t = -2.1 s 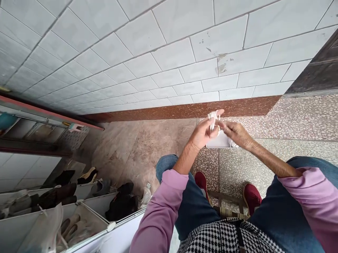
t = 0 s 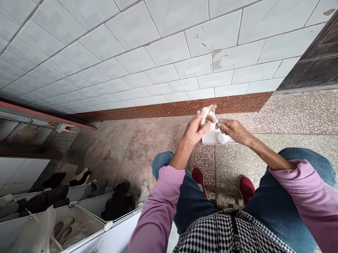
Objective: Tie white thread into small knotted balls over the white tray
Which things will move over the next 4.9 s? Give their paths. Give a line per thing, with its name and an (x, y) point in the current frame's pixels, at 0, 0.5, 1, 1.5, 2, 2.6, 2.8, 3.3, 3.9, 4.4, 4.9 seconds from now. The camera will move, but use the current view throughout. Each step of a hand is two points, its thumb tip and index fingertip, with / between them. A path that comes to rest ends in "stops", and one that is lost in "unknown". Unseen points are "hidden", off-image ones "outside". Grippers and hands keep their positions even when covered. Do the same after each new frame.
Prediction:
white thread bundle: (206, 115) (220, 128) (208, 118) (216, 128) (216, 128) (204, 113) (216, 128) (225, 132) (223, 130) (228, 121) (223, 120)
left hand: (204, 108)/(216, 107) (221, 125)/(231, 131) (214, 115)/(215, 113) (217, 122)/(231, 128) (220, 124)/(226, 130) (208, 108)/(209, 102) (220, 122)/(226, 125) (230, 138)/(230, 143) (222, 132)/(220, 132) (228, 125)/(224, 125) (230, 126)/(231, 131)
right hand: (215, 124)/(217, 131) (229, 110)/(225, 122) (206, 144)/(211, 149) unknown

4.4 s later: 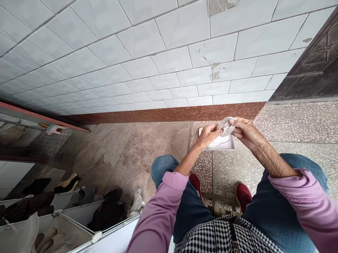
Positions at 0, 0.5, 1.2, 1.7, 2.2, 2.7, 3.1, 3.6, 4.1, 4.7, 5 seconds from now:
white thread bundle: (226, 126) (221, 125) (218, 131) (218, 127) (212, 122) (221, 133) (221, 132) (220, 131) (221, 130) (222, 134) (218, 130)
left hand: (225, 131)/(222, 130) (228, 132)/(228, 136) (211, 132)/(214, 129) (220, 128)/(222, 128) (214, 122)/(215, 121) (224, 133)/(219, 127) (228, 134)/(224, 129) (224, 134)/(217, 132) (219, 123)/(218, 128) (223, 129)/(218, 129) (219, 126)/(214, 126)
right hand: (229, 121)/(233, 127) (219, 128)/(218, 126) (222, 135)/(226, 139) (223, 126)/(223, 130) (227, 123)/(225, 123) (222, 131)/(218, 128) (222, 128)/(223, 129) (220, 130)/(220, 132) (219, 130)/(221, 130) (220, 132)/(224, 128) (225, 130)/(226, 132)

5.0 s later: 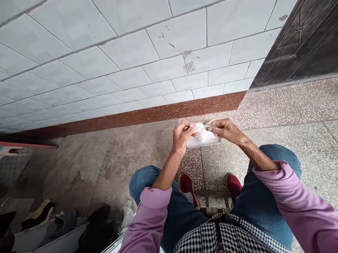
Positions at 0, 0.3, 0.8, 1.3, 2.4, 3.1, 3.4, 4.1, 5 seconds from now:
white thread bundle: (200, 130) (204, 133) (205, 135) (201, 138) (197, 132) (206, 136) (193, 125) (197, 128) (206, 127)
left hand: (199, 126)/(194, 126) (203, 130)/(199, 130) (201, 134)/(197, 133) (205, 142)/(200, 136) (199, 134)/(197, 129) (208, 139)/(204, 134) (195, 127)/(188, 125) (198, 132)/(194, 123) (209, 135)/(203, 129)
right hand: (206, 130)/(208, 131) (204, 127)/(206, 134) (204, 131)/(209, 139) (202, 136)/(209, 143) (200, 131)/(204, 133) (203, 124)/(208, 128) (196, 137)/(199, 143) (196, 138)/(198, 144) (205, 121)/(209, 128)

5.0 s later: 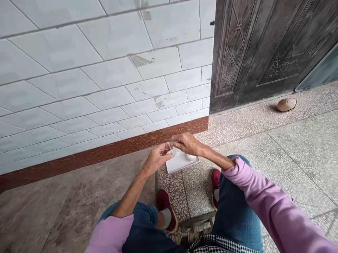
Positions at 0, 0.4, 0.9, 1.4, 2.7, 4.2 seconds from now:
white thread bundle: (173, 149) (169, 141) (175, 150) (164, 139) (171, 145) (163, 139)
left hand: (175, 155)/(172, 151) (171, 143)/(167, 141) (173, 156)/(173, 150) (168, 141)/(163, 139) (170, 147)/(170, 144) (166, 141)/(163, 141)

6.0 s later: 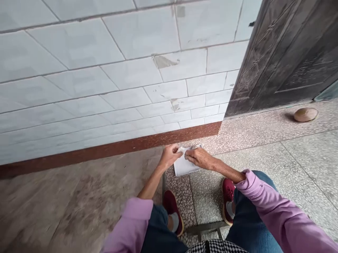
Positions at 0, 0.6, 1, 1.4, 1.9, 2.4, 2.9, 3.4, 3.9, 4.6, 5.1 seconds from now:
white thread bundle: (181, 151) (183, 145) (188, 151) (184, 144) (191, 151) (185, 146) (182, 145) (178, 143) (186, 148) (186, 148) (183, 146)
left hand: (186, 154)/(182, 152) (183, 146)/(180, 145) (189, 153)/(188, 149) (183, 146)/(180, 143) (189, 157)/(188, 149) (184, 148)/(182, 141) (182, 143)/(181, 145) (184, 145)/(180, 145) (188, 154)/(186, 156) (188, 153)/(190, 151) (188, 150)/(183, 146)
right hand: (185, 157)/(187, 161) (187, 154)/(187, 159) (191, 144)/(195, 149) (188, 151)/(189, 156) (191, 143)/(198, 148) (185, 149)/(190, 153) (186, 151)/(191, 156) (188, 150)/(195, 155) (191, 143)/(193, 147) (185, 143)/(191, 148) (184, 142)/(187, 144)

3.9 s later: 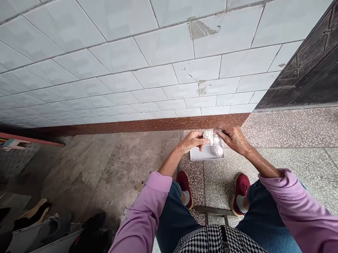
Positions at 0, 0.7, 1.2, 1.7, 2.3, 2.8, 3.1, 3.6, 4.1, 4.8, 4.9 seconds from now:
left hand: (211, 141)/(207, 143) (212, 141)/(213, 139) (212, 138)/(206, 133) (209, 134)/(203, 135) (210, 134)/(203, 131) (207, 129)/(203, 132) (210, 132)/(206, 128) (209, 132)/(204, 131) (209, 136)/(205, 132) (212, 140)/(211, 136) (211, 138)/(208, 134)
right hand: (216, 130)/(217, 136) (210, 130)/(214, 136) (209, 129)/(211, 131) (215, 127)/(220, 132) (210, 131)/(212, 135) (209, 132)/(212, 135) (210, 132)/(212, 135) (222, 122)/(225, 128) (210, 130)/(212, 135) (217, 128)/(219, 135) (211, 136)/(215, 142)

